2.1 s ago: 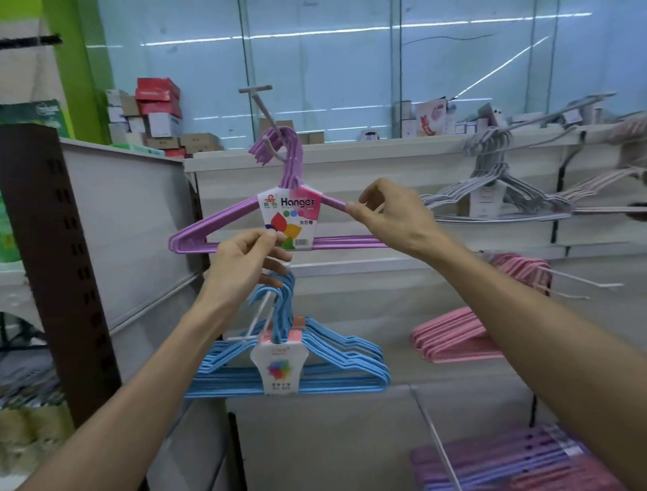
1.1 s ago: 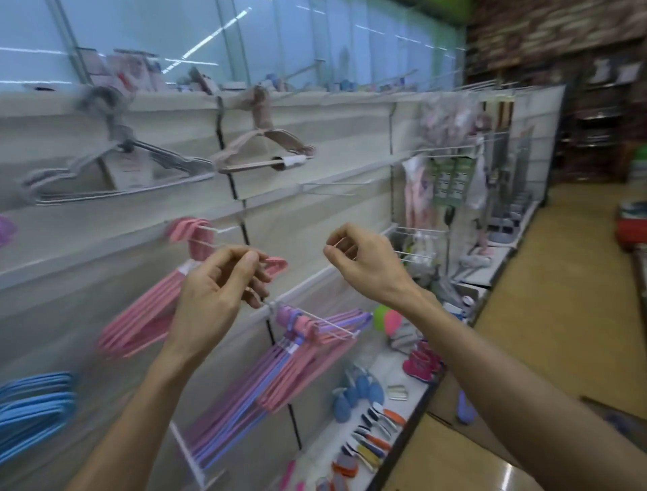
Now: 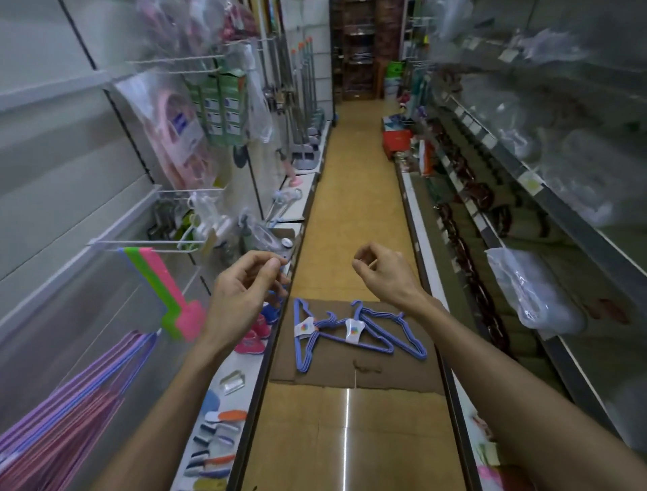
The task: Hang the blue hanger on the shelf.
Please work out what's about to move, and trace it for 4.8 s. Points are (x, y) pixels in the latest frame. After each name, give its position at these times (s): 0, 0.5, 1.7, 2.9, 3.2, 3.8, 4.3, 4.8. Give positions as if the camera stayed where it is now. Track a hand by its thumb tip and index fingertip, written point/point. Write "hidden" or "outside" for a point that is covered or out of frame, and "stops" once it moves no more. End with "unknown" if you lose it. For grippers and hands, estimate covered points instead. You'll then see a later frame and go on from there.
blue hanger bundle with flower label: (304, 329) (304, 329) (304, 329) (307, 326) (307, 323) (323, 316) (336, 314) (350, 317)
left hand: (274, 263)/(285, 265) (309, 232)/(317, 234) (336, 319)/(338, 316) (316, 344)/(315, 341) (316, 339)/(315, 338) (333, 334)/(333, 328) (350, 331)/(347, 323) (323, 311)/(318, 315)
right hand: (352, 260)/(353, 260) (367, 243)/(368, 243) (355, 309)/(354, 309) (350, 320)/(350, 321) (344, 321)/(345, 322) (325, 315)/(327, 313) (339, 312)/(340, 311) (352, 310)/(351, 309)

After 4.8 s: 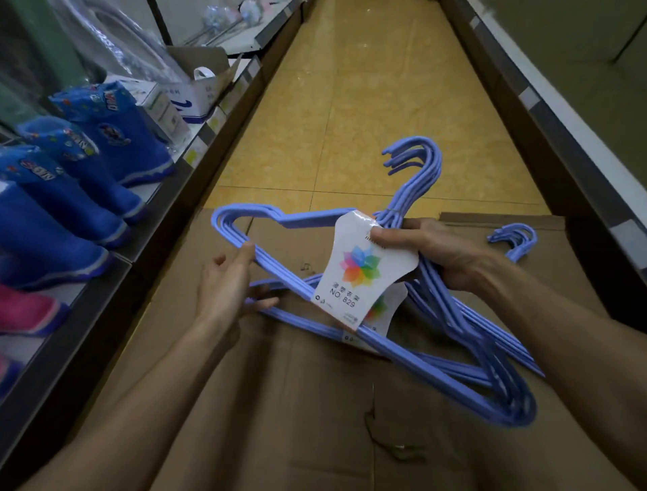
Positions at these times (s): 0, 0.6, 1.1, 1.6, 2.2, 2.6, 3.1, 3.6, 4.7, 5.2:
blue hanger bundle with flower label: (360, 267) (368, 280) (363, 290) (368, 296) (368, 296) (366, 299) (366, 301) (367, 298) hidden hidden
left hand: (253, 242)/(243, 257) (281, 282)/(287, 284) (280, 295)/(280, 293) (286, 304)/(283, 300) (283, 276)/(270, 299) (319, 284)/(320, 259) (319, 277)/(315, 264) (311, 276)/(308, 263) unknown
right hand: (373, 236)/(366, 238) (367, 247)/(372, 263) (360, 261)/(381, 266) (409, 283)/(418, 271) (419, 310)/(431, 308) (419, 310)/(425, 307) (424, 309)/(425, 306) (424, 303)/(429, 298) unknown

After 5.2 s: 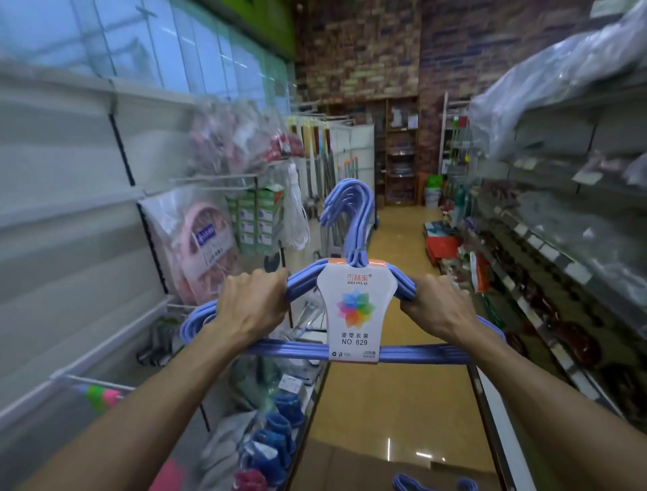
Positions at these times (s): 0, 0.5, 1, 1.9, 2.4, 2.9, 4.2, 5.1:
blue hanger bundle with flower label: (355, 308) (289, 249) (31, 329) outside outside outside outside outside
blue hanger bundle with flower label: (355, 309) (286, 251) (28, 333) outside outside outside outside outside
left hand: (284, 289)/(279, 284) (162, 227)/(155, 209) outside unknown
right hand: (407, 299)/(409, 300) (352, 228)/(354, 227) (162, 270)/(164, 267) outside outside outside outside outside

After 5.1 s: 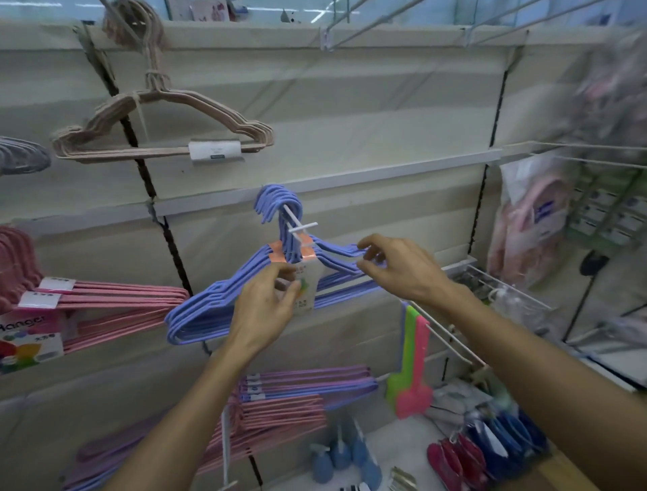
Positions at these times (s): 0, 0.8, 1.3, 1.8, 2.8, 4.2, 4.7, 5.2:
left hand: (297, 281)/(295, 270) (520, 357)/(531, 359) outside outside outside outside outside outside
right hand: (358, 260)/(359, 247) (608, 443)/(604, 434) outside outside outside outside outside outside

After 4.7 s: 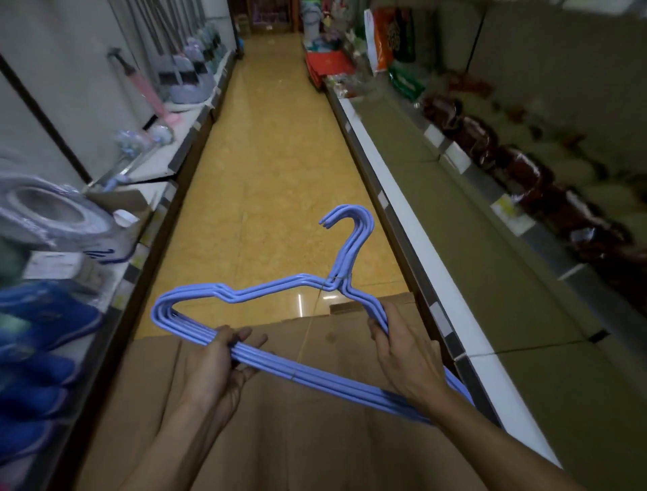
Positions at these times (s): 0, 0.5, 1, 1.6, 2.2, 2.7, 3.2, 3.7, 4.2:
right hand: (374, 324)/(367, 318) outside unknown

